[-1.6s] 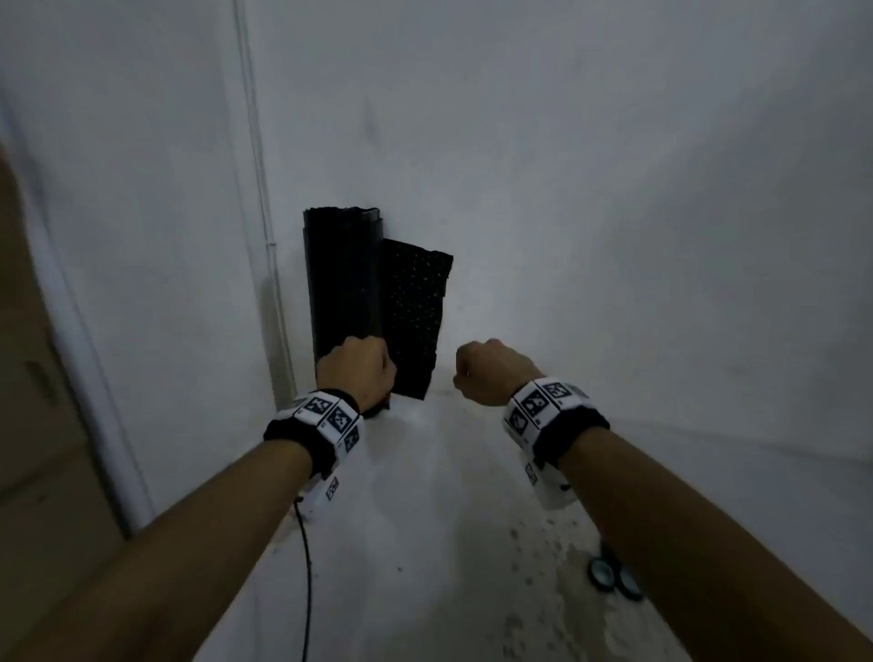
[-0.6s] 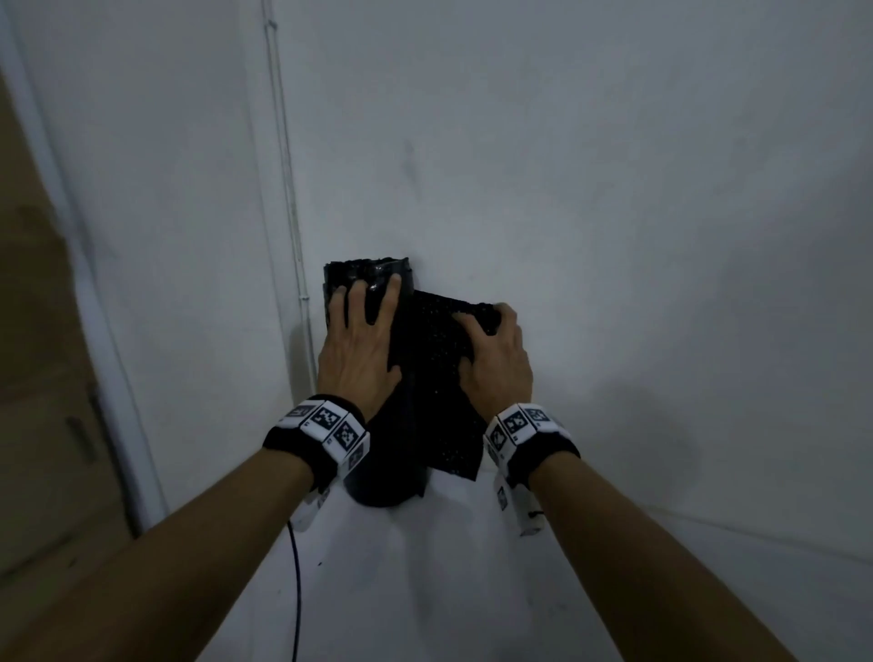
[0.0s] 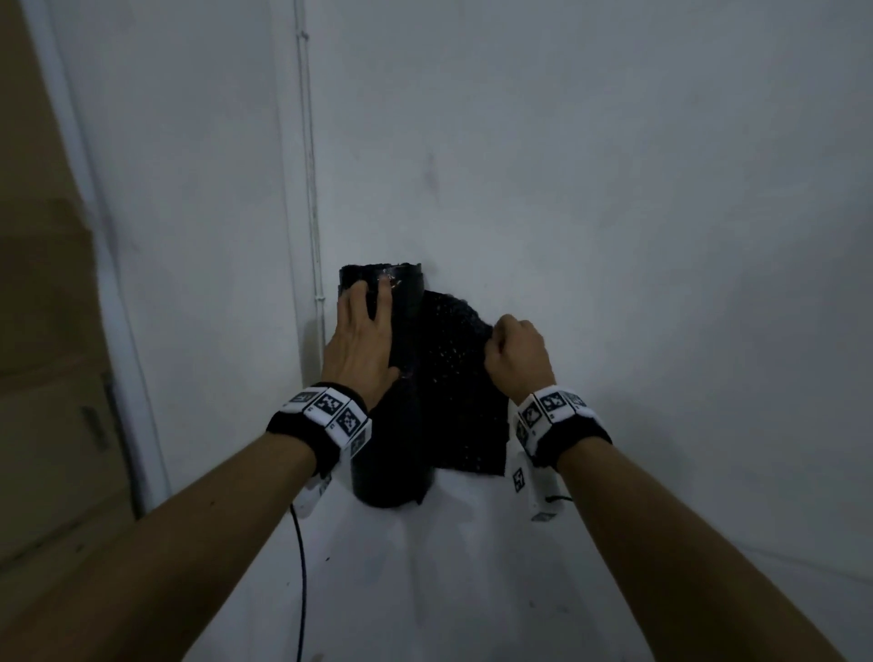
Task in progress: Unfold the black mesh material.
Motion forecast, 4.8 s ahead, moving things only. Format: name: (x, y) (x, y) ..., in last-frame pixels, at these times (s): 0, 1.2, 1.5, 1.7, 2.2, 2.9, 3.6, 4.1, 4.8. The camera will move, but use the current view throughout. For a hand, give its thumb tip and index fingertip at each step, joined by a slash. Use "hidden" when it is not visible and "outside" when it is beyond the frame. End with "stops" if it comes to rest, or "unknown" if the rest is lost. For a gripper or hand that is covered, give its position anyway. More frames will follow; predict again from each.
black mesh roll: (416, 382) (573, 436) (595, 439) (626, 450) (618, 433) (589, 438) (572, 444) (576, 454) (574, 441)
left hand: (397, 375)/(380, 281) (610, 509)/(609, 396) (644, 607)/(639, 485) (657, 640)/(645, 518) (604, 507)/(603, 511) (621, 568)/(630, 578) (627, 594)/(639, 603) (626, 622)/(634, 631) (637, 620)/(649, 634)
right hand: (496, 340)/(498, 345) (863, 411)/(814, 405) (867, 465)/outside outside outside (869, 562)/outside (770, 571)/(776, 486) (764, 558)/(792, 528) outside

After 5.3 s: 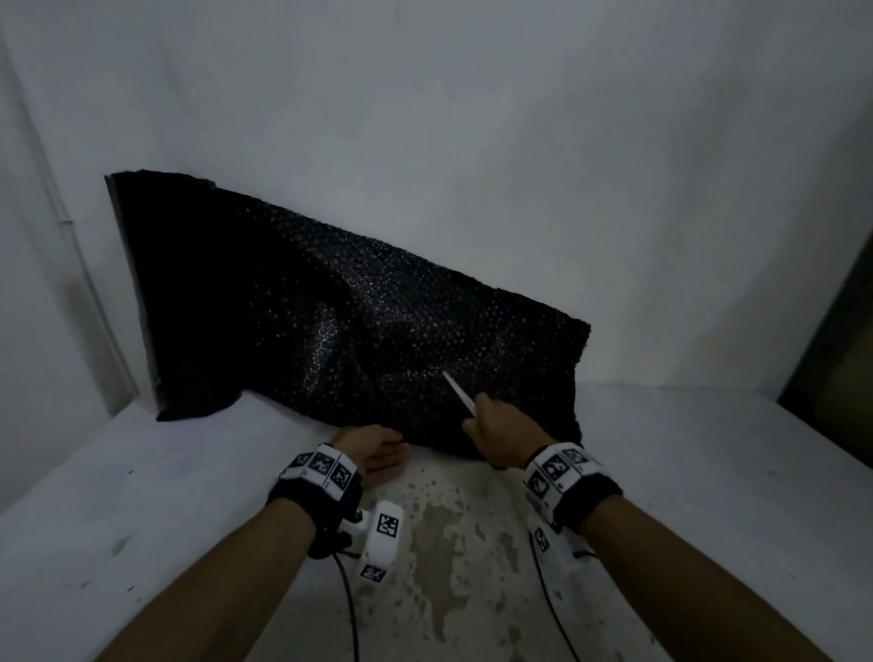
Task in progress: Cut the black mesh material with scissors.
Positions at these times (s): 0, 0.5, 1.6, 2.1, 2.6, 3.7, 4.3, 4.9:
black mesh roll: (327, 314) (324, 318) (312, 328) (305, 328) (306, 324) (315, 325) stops
black and blue scissors: (477, 412) (508, 429) (537, 407) (507, 423) (501, 457) (512, 466) (515, 493) (496, 487)
left hand: (403, 441)/(406, 444) (408, 411)/(401, 401) (434, 456)/(428, 419) (452, 484)/(458, 449) (445, 464)/(450, 461) (456, 450)/(461, 460) (477, 459)/(476, 461) (480, 451)/(479, 456)
right hand: (465, 423)/(482, 426) (497, 445)/(506, 446) (532, 402)/(538, 423) (503, 399)/(497, 436) (503, 443)/(485, 454) (503, 469)/(494, 471) (508, 483)/(493, 505) (486, 469)/(475, 498)

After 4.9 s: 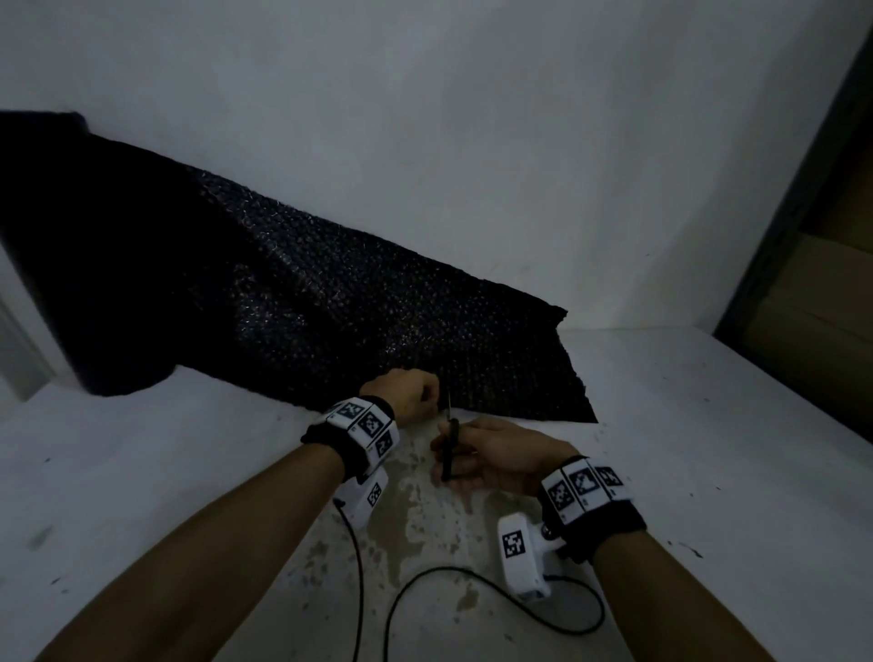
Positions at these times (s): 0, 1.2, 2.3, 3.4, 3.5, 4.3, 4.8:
black and blue scissors: (450, 437) (446, 431) (446, 420) (443, 408) (442, 406) (446, 402) (443, 396)
right hand: (437, 420)/(429, 449) (436, 419)/(426, 433) (435, 406)/(426, 429) (430, 391)/(421, 415) (429, 391)/(420, 415) (432, 388)/(423, 407) (430, 389)/(420, 403)

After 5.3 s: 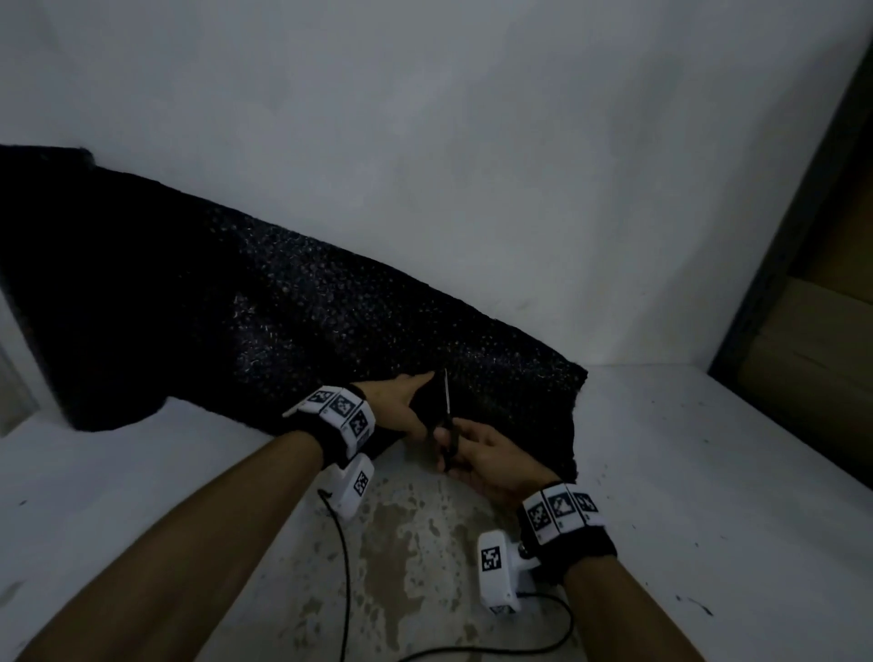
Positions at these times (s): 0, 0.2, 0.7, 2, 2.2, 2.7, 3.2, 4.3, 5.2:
black mesh roll: (245, 317) (246, 318) (247, 319) (249, 323) (249, 323) (243, 330) (236, 335) (237, 336) (224, 327)
black and blue scissors: (449, 423) (450, 420) (453, 419) (451, 421) (450, 420) (453, 420) (449, 414) (453, 398) (448, 386)
left hand: (425, 433)/(431, 369) (438, 418)/(433, 377) (437, 408)/(451, 402) (432, 406)/(429, 426) (431, 405)/(426, 427) (425, 412)/(404, 436) (419, 418)/(394, 438) (453, 291)/(438, 300) (439, 271)/(411, 298)
right hand: (437, 432)/(426, 436) (437, 427)/(423, 427) (443, 414)/(427, 422) (440, 407)/(423, 416) (440, 409)/(428, 419) (439, 406)/(429, 417) (435, 406)/(430, 418) (446, 416)/(434, 410) (443, 404)/(426, 384)

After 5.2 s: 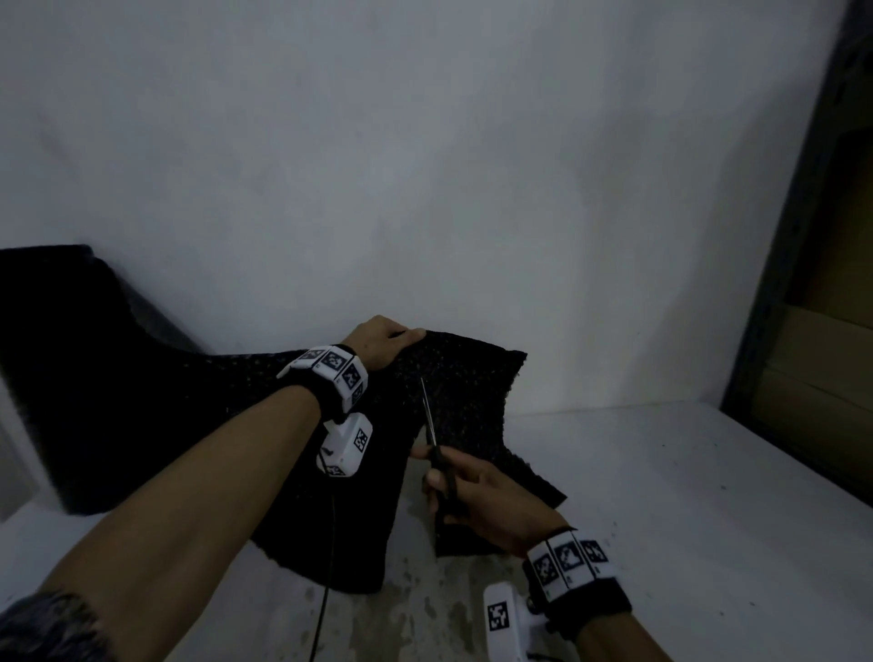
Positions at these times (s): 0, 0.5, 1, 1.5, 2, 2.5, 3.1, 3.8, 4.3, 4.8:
black mesh roll: (211, 403) (204, 403) (209, 421) (191, 408) (182, 397) (180, 400) (180, 404) (177, 411) (203, 418) (209, 412)
black and blue scissors: (435, 450) (427, 438) (425, 447) (420, 433) (418, 437) (414, 427) (411, 418) (420, 418) (426, 435) (392, 455)
left hand: (424, 330)/(398, 358) (422, 337)/(412, 361) (395, 357)/(390, 356) (394, 359)/(393, 350) (381, 353)/(382, 351) (386, 356)/(386, 355) (387, 366)/(389, 364) (380, 371)/(381, 367) (386, 405)/(377, 406) (408, 453)/(414, 468)
right hand: (429, 471)/(413, 449) (421, 459)/(403, 444) (422, 475)/(406, 454) (416, 457)/(400, 435) (412, 459)/(398, 434) (408, 448)/(394, 433) (405, 432)/(389, 423) (408, 429)/(402, 430) (412, 457)/(439, 454) (381, 479)/(390, 480)

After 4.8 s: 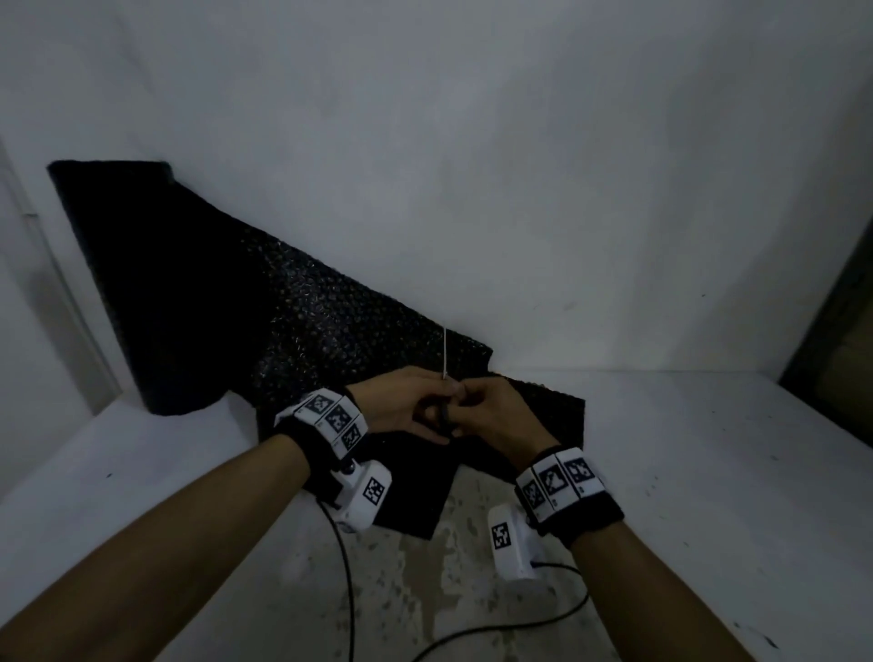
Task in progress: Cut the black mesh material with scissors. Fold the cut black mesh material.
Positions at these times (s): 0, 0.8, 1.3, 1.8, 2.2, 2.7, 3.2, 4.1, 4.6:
black and blue scissors: (445, 389) (396, 447) hidden hidden hidden hidden hidden (372, 462) hidden
small black mesh piece: (525, 423) (586, 430) (594, 467) (614, 475) (586, 454) (576, 475) (580, 467) (578, 460) (589, 473)
left hand: (461, 388)/(465, 403) (403, 458)/(382, 451) (547, 524)/(543, 484) (515, 478)/(509, 472) (530, 423)/(525, 421) (509, 454)/(486, 457) (508, 435)/(492, 428) (514, 450)/(492, 385) (528, 498)/(540, 443)
right hand: (433, 409)/(440, 412) (552, 481)/(564, 452) (588, 489)/(588, 476) (604, 540)/(588, 482) (614, 441)/(611, 459) (634, 476)/(644, 494) (646, 462)/(650, 475) (553, 516)/(549, 450) (602, 516)/(583, 460)

